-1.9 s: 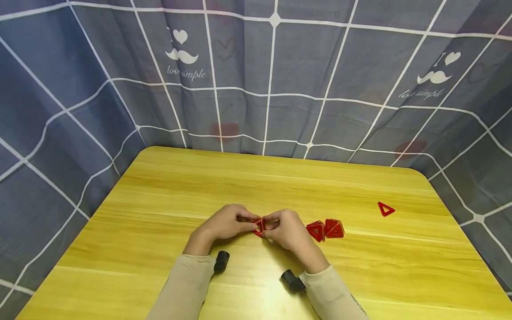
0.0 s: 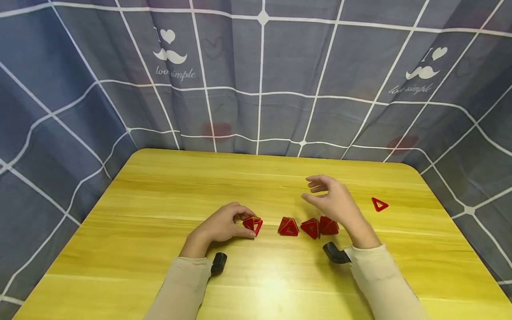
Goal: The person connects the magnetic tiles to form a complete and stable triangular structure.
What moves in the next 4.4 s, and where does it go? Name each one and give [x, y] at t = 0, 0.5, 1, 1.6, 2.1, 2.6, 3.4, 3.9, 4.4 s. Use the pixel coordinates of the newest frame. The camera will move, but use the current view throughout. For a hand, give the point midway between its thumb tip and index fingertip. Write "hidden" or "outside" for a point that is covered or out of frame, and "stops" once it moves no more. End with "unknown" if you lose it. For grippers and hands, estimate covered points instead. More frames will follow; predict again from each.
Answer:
red triangular magnetic tile: [379, 205] [379, 204] [379, 203] [378, 202] [355, 192] [311, 196] [262, 222] [257, 225] [257, 225]
right hand: [303, 189] [360, 190] [378, 203] [376, 205] [353, 192] [309, 196] [258, 223] [256, 225] [256, 226]

